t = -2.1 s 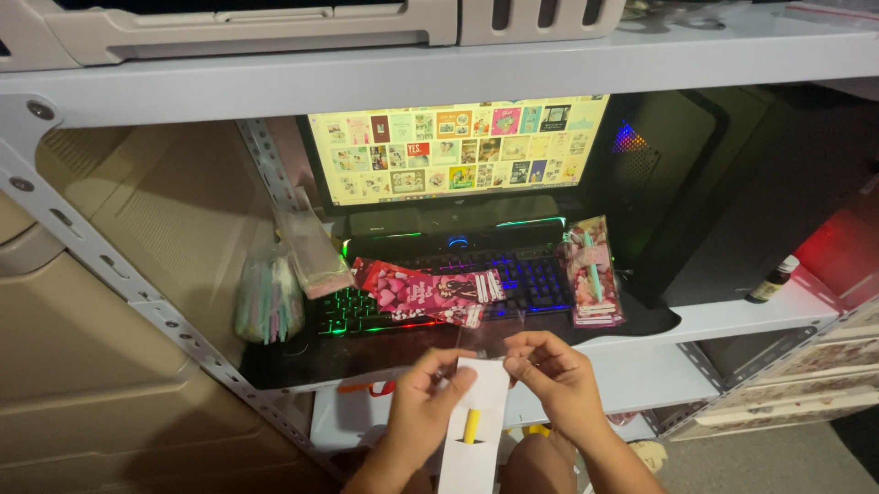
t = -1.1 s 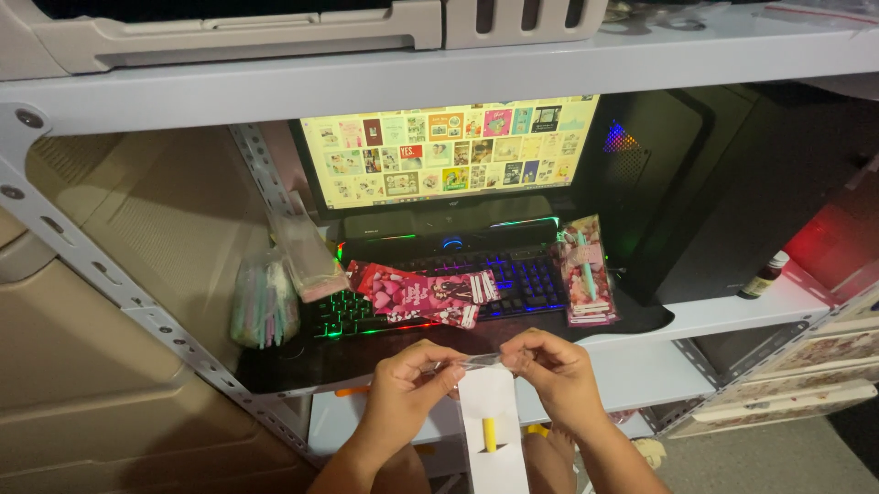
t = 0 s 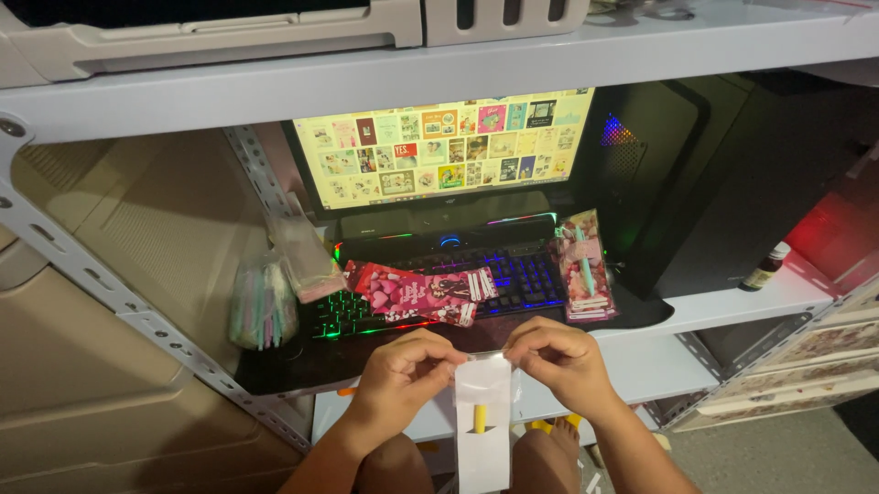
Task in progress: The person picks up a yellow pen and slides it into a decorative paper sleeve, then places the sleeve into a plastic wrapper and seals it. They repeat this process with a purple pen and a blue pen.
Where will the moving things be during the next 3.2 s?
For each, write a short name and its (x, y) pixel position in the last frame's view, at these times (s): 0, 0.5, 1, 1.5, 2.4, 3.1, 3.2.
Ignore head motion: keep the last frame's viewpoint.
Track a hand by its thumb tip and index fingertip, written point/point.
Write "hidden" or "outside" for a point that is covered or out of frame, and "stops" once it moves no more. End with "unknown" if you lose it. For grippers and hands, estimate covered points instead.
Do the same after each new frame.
yellow pen in paper sleeve and clear wrapper: (482, 423) (486, 413) (485, 408) (482, 398) (487, 408) (478, 413) (478, 414)
left hand: (454, 365)/(465, 361) (451, 367)/(469, 362) (467, 364)/(463, 360) (468, 358)/(456, 357) (471, 357)/(482, 345) (456, 366)/(476, 332) (456, 367)/(475, 331)
right hand: (514, 355)/(509, 360) (523, 350)/(508, 353) (506, 358)/(507, 351) (504, 354)/(510, 351) (488, 361)/(494, 321) (502, 372)/(489, 324) (505, 368)/(491, 327)

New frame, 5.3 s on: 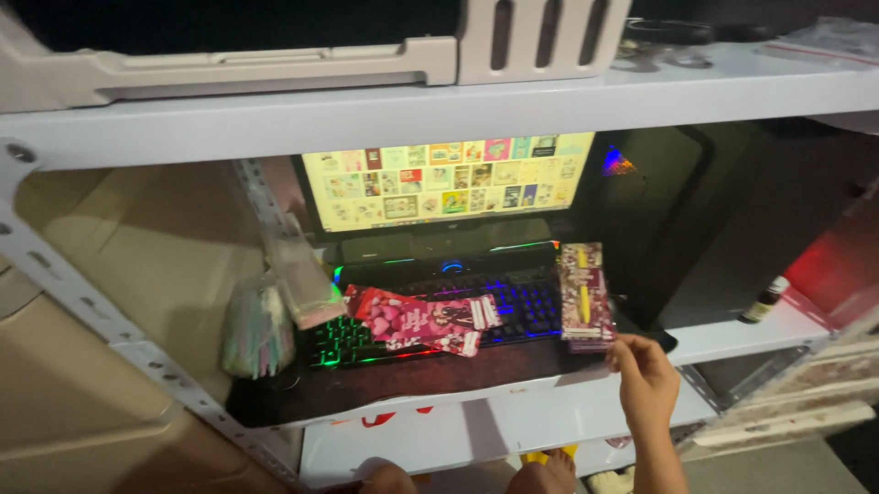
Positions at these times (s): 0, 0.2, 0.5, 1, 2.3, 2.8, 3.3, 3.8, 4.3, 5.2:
right hand: (618, 345)/(616, 344) (626, 396)/(625, 397) (730, 481)/(720, 489) (687, 364)/(678, 375) unknown

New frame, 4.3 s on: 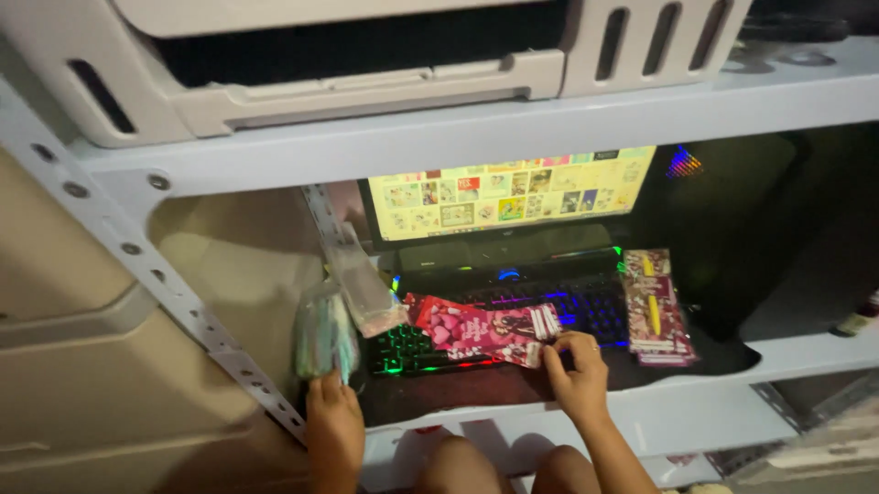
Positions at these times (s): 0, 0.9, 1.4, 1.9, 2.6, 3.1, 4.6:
purple pen: hidden (322, 412) (487, 412) (529, 333) (529, 365) (541, 380) (531, 360)
pink paper sleeve with hearts and a couple: (485, 325) (485, 325) (485, 325) (485, 325) (473, 346) (474, 353) (467, 342)
left hand: (342, 385)/(341, 369) (316, 449)/(308, 439) (466, 408)/(457, 391) (485, 396)/(480, 386) (490, 377)/(488, 364) (474, 371)/(473, 362) (452, 361)/(447, 348)
right hand: (550, 346)/(555, 351) (556, 355)/(561, 360) (495, 428)/(483, 411) (530, 357)/(528, 325) (526, 386)/(520, 349) (528, 388)/(527, 368) (515, 371)/(513, 372)

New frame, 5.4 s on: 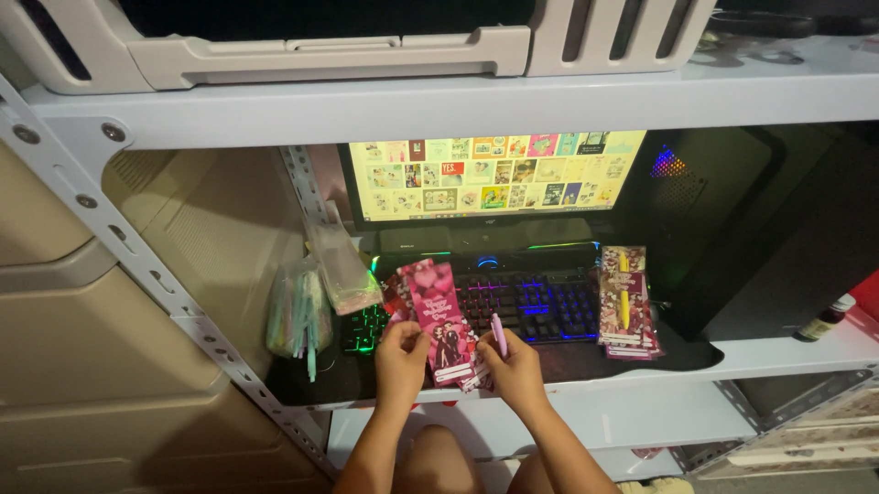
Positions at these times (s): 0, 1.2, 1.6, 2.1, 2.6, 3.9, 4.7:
purple pen: (499, 336) (550, 358) (530, 405) (520, 418) (540, 413) (531, 406) (520, 406)
pink paper sleeve with hearts and a couple: (442, 322) (474, 411) (469, 455) (460, 462) (481, 451) (484, 437) (470, 432)
left hand: (424, 334)/(423, 329) (469, 412)/(474, 372) (471, 435)/(467, 419) (465, 442)/(462, 421) (487, 436)/(484, 415) (476, 426)/(484, 400) (456, 414)/(469, 398)
right hand: (483, 346)/(481, 350) (563, 353)/(562, 334) (542, 391)/(539, 392) (563, 394)/(574, 373) (585, 405)/(584, 387) (572, 405)/(564, 392) (570, 414)/(568, 400)

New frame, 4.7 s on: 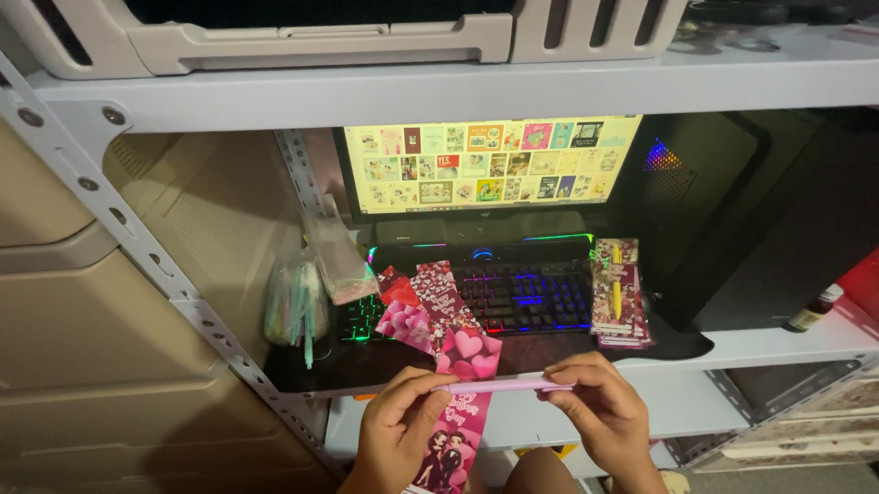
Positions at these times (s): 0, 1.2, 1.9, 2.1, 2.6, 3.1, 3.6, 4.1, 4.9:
pink paper sleeve with hearts and a couple: (456, 409) (457, 413) (460, 418) (462, 419) (462, 418) (463, 414) (465, 416) (456, 414) (460, 430)
left hand: (444, 393)/(457, 378) (444, 398)/(454, 381) (447, 403)/(457, 388) (450, 405)/(459, 389) (450, 404)/(460, 389) (454, 406)/(467, 385) (454, 404)/(469, 384) (447, 393)/(456, 381) (453, 403)/(456, 411)
right hand: (554, 393)/(552, 380) (557, 404)/(552, 382) (547, 415)/(547, 393) (551, 410)/(546, 391) (545, 408)/(541, 393) (541, 394)/(542, 401) (539, 374)/(532, 400) (535, 395)/(530, 383) (536, 401)/(529, 396)

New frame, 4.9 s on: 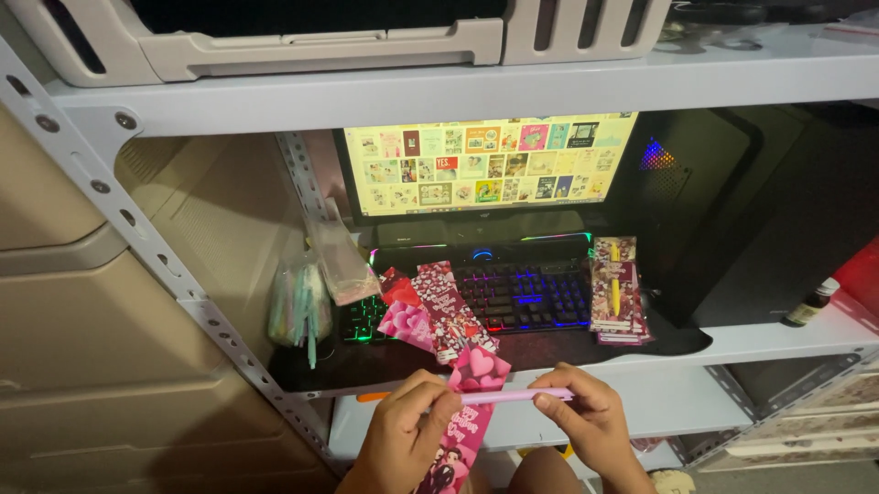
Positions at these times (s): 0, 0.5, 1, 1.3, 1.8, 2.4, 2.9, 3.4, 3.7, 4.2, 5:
purple pen: (508, 397) (508, 396) (519, 382) (523, 381) (501, 420) (454, 400) (456, 410) (322, 332) (331, 336) stops
light blue pen: (312, 339) (312, 339) (312, 339) (312, 339) (312, 339) (302, 325) (300, 322) (300, 322) (300, 322) (295, 331) (447, 372)
pink paper sleeve with hearts and a couple: (461, 424) (458, 425) (462, 413) (459, 407) (486, 410) (471, 412) (465, 410) (482, 394) (490, 397) (489, 400) (490, 416)
left hand: (455, 398)/(458, 406) (454, 402)/(453, 406) (463, 409)/(468, 401) (458, 407)/(461, 395) (482, 426)/(486, 400) (308, 360)/(306, 338) (429, 421)/(435, 397) (324, 355)/(319, 343) (318, 346)/(309, 332) (296, 352)/(290, 341) (393, 351)/(401, 341)
right hand: (537, 397)/(530, 392) (535, 401)/(531, 387) (548, 387)/(545, 399) (551, 389)/(544, 389) (526, 419)/(517, 415) (477, 406)/(475, 413) (460, 414)/(459, 412) (481, 393)/(476, 396) (487, 396)/(481, 396) (487, 396)/(483, 388) (508, 381)/(486, 403)

